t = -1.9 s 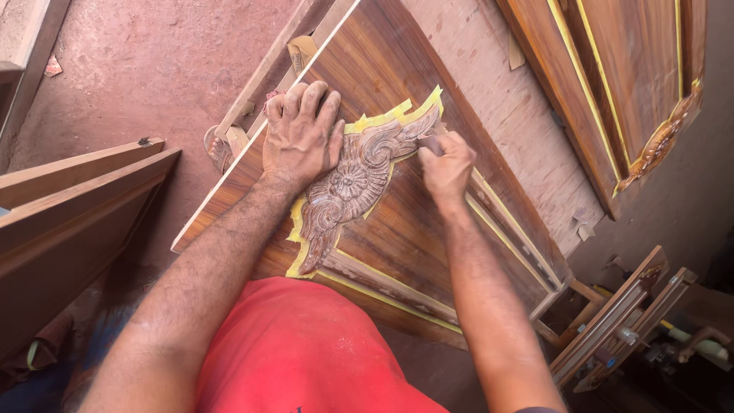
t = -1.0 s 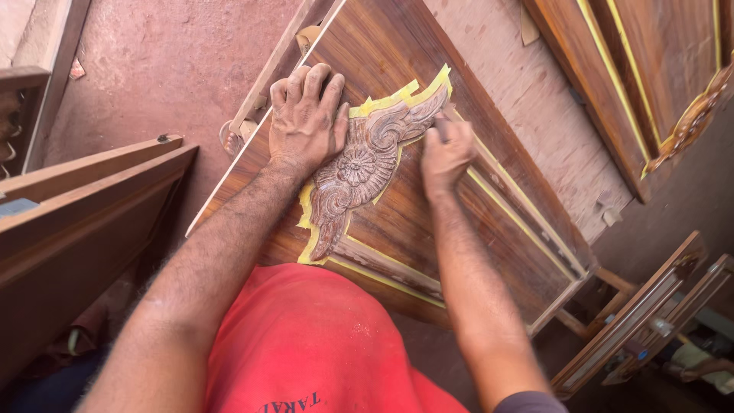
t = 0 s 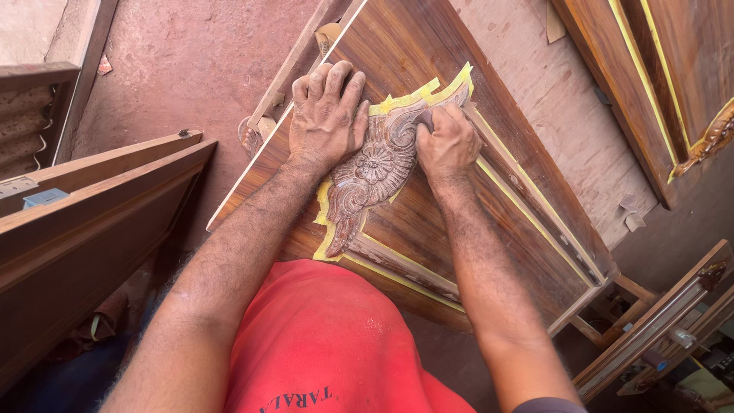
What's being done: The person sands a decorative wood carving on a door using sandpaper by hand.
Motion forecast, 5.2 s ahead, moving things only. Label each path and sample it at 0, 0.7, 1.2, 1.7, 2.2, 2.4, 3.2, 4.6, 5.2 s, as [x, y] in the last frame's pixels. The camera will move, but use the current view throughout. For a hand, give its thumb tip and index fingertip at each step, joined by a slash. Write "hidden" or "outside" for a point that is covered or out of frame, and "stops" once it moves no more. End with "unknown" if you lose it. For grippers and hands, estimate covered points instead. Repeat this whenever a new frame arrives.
small folded piece of sandpaper: [425, 119] [458, 116] [445, 111] [451, 115] [432, 131] [432, 133] [427, 135] [449, 121] [436, 133]
right hand: [426, 126]/[431, 133] [453, 122]/[453, 119] [450, 111]/[445, 118] [452, 103]/[446, 111] [426, 114]/[439, 128] [425, 117]/[437, 127] [421, 120]/[442, 128] [445, 126]/[456, 132] [431, 132]/[433, 134]

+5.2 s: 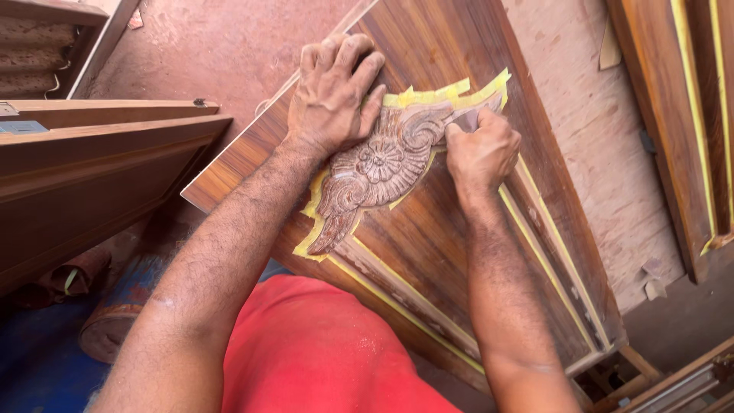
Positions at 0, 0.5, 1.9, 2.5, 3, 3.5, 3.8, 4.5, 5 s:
small folded piece of sandpaper: [464, 122] [469, 102] [447, 117] [430, 95] [415, 76] [438, 31] [451, 71] [426, 65] [407, 60]
left hand: [379, 81]/[376, 48] [381, 80]/[378, 45] [439, 124]/[450, 99] [445, 111]/[457, 88] [431, 86]/[423, 87] [466, 43]/[450, 46] [450, 74]/[447, 61] [439, 88]/[442, 64] [414, 76]/[413, 59]
right hand: [459, 120]/[461, 122] [454, 113]/[469, 110] [492, 164]/[532, 138] [471, 158]/[517, 131] [469, 157]/[509, 130] [472, 159]/[511, 132] [471, 160]/[508, 134] [470, 161]/[505, 139] [465, 161]/[500, 137]

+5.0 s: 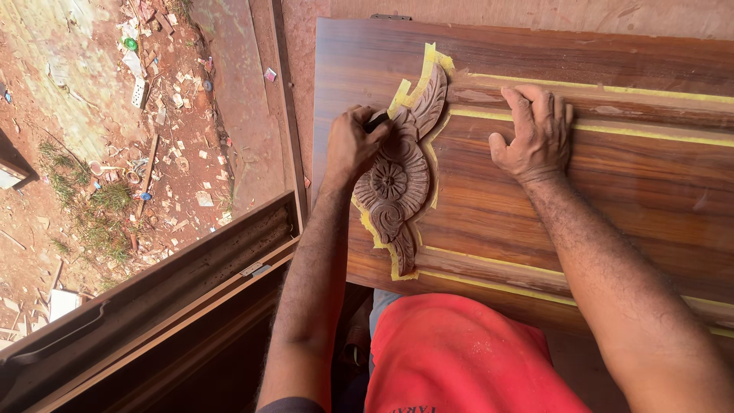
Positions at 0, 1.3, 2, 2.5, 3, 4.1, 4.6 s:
small folded piece of sandpaper: [377, 120] [386, 145] [422, 255] [363, 247] hidden [419, 163] [434, 228]
left hand: [389, 124]/[385, 114] [393, 145]/[385, 138] [425, 256]/[426, 256] [372, 244]/[373, 239] [355, 230]/[358, 196] [363, 222]/[358, 188] [359, 196]/[350, 165]
right hand: [501, 133]/[507, 90] [502, 129]/[507, 93] [451, 139]/[486, 81] [380, 270]/[358, 230] [409, 189]/[390, 154] [436, 173]/[420, 149] [398, 271]/[384, 253]

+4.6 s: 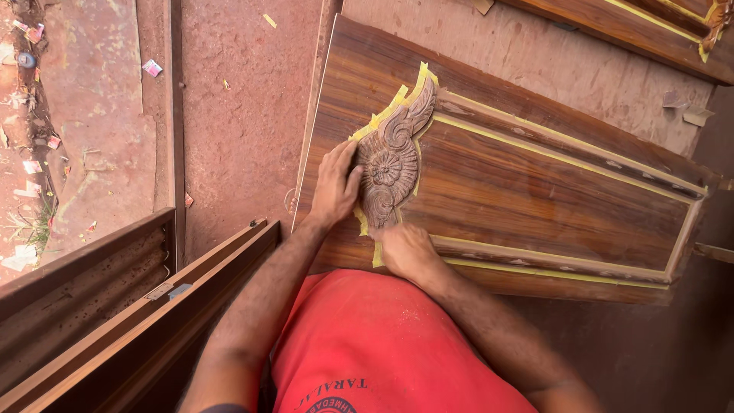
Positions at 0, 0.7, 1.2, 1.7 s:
small folded piece of sandpaper: [421, 203] [445, 284] [474, 322] [465, 339]
left hand: [362, 169]/[356, 139] [390, 228]/[382, 203] [394, 286]/[382, 267] [459, 364]/[448, 344]
right hand: [391, 243]/[370, 231] [450, 292]/[441, 267] [476, 335]/[471, 307] [463, 343]/[460, 326]

